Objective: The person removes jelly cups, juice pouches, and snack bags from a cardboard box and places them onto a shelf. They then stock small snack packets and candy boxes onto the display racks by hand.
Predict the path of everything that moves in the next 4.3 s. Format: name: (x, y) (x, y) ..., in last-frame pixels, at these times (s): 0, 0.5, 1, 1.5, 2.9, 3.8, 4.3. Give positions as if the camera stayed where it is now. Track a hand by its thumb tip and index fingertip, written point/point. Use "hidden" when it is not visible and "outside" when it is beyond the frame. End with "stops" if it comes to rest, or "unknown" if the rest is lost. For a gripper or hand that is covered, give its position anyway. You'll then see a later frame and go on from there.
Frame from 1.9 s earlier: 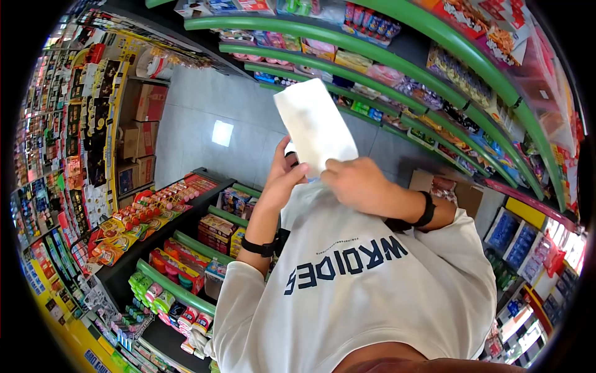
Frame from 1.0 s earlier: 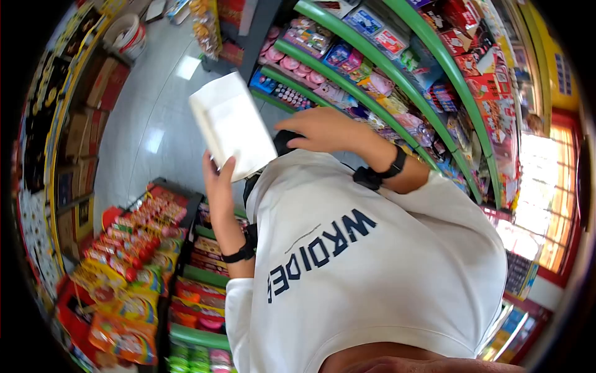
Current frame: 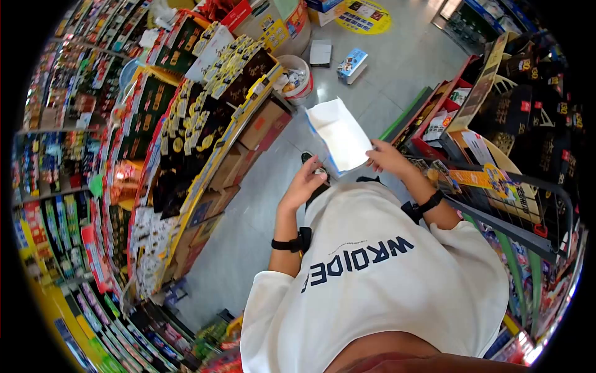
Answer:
empty white display box: (339, 136) (347, 77) (320, 49) (320, 49) hidden hidden hidden
left hand: (325, 174)/(314, 154) (255, 128)/(252, 119) (241, 136)/(237, 130) (304, 113)/(306, 106) (511, 262)/(519, 257) (522, 270)/(523, 265) (524, 274)/(525, 271)
right hand: (366, 151)/(364, 146) (344, 70)/(342, 75) (339, 72)/(343, 77) (383, 222)/(381, 224) (438, 316)/(438, 314) (524, 286)/(524, 282) (519, 290)/(520, 285)

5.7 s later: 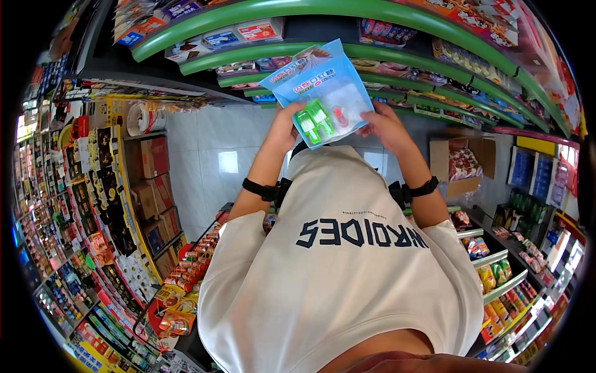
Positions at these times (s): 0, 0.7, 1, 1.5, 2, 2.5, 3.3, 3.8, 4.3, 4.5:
light blue candy display box: (319, 95) (329, 94) (344, 88) (357, 87) (343, 91) (355, 112) (411, 171) (349, 180) (242, 216) (217, 229)
bunch of green and red candy packs: (317, 121) (327, 120) (333, 109) (337, 114) (375, 91) (505, 92) hidden hidden hidden hidden
left hand: (302, 98)/(301, 93) (311, 97)/(307, 88) (320, 88)/(312, 81) (332, 88)/(324, 80) (322, 93)/(320, 86) (330, 111)/(324, 100) (390, 179)/(377, 169) (327, 188)/(322, 180) (223, 217)/(226, 209) (209, 221)/(208, 214)
right hand: (363, 112)/(355, 106) (357, 123)/(358, 116) (338, 119)/(349, 103) (340, 128)/(348, 110) (377, 105)/(385, 94) (507, 91)/(507, 93) (490, 53)/(493, 49) (501, 68)/(509, 69) (250, 177)/(233, 157) (201, 211)/(193, 204)

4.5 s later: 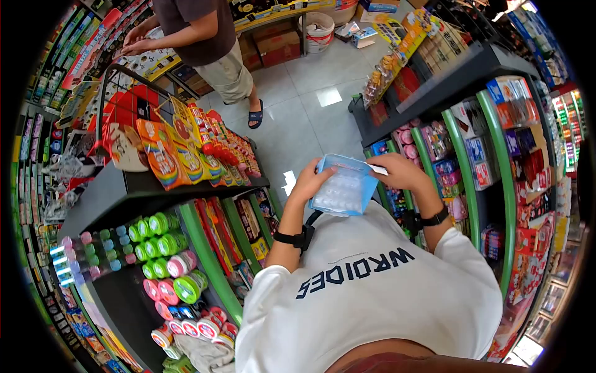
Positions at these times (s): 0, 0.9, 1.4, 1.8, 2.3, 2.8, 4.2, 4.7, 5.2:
light blue candy display box: (343, 186) outside (343, 2) hidden hidden hidden hidden hidden hidden
box of pink and blue candy tubes: (493, 242) (493, 242) (493, 242) (493, 242) (493, 242) (493, 242) (493, 242) (491, 219) (488, 200)
long tray of yellow and purple candies: (486, 288) (486, 288) (486, 288) (486, 288) (486, 288) (486, 288) (485, 272) (486, 249) (486, 242)
left hand: (333, 168)/(323, 158) (244, 89)/(247, 93) (275, 178)/(282, 184) (349, 272)/(346, 268) (417, 285)/(415, 284) (467, 272)/(470, 270) (484, 263)/(487, 261) (483, 241)/(488, 238) (482, 222)/(488, 219)
right hand: (374, 171)/(371, 156) outside/(327, 0) (281, 129)/(285, 130) (301, 205)/(300, 205) (348, 297)/(350, 299) (405, 313)/(406, 312) (489, 281)/(487, 279) (486, 262)/(485, 261) (489, 260)/(488, 258)

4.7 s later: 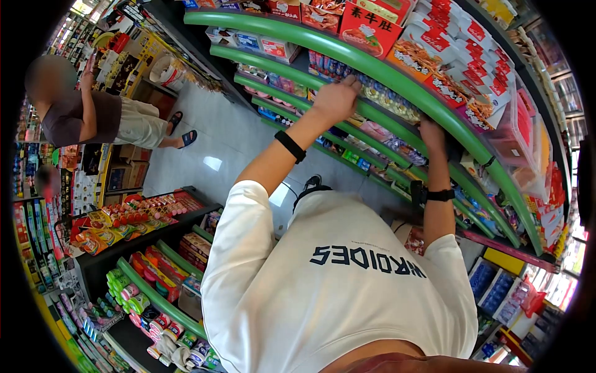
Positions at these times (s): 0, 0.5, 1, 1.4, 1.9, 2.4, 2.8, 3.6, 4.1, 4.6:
box of pink and blue candy tubes: (328, 67) (299, 58) (309, 60) (309, 60) (309, 60) hidden hidden hidden hidden hidden
long tray of yellow and purple candies: (389, 99) (368, 92) stops
white and yellow candy box: hidden hidden (470, 166) (455, 149) (428, 130) (437, 137) stops
black and green candy box: (502, 202) (502, 202) (502, 202) (502, 202) (502, 202) (502, 202) (499, 197) (468, 164) (464, 164) (472, 165)
dark box with silvery pink packets: hidden hidden hidden hidden hidden hidden (508, 212) hidden hidden (501, 202)
left hand: (352, 96)/(355, 87) (326, 82)/(334, 71) (368, 104)/(373, 96) (366, 101)/(368, 98) (365, 103)/(370, 98) (401, 125)/(410, 118) (431, 146)/(437, 139) (429, 144)/(433, 138) (441, 153)/(447, 146) (464, 187)/(473, 176)
right hand: (420, 112)/(422, 111) (403, 106)/(406, 105) (461, 159)/(467, 154) (436, 132)/(437, 128) (404, 122)/(403, 111) (462, 186)/(464, 179) (482, 189)/(489, 187) (448, 164)/(448, 155) (485, 208)/(487, 203) (488, 195)/(494, 191)

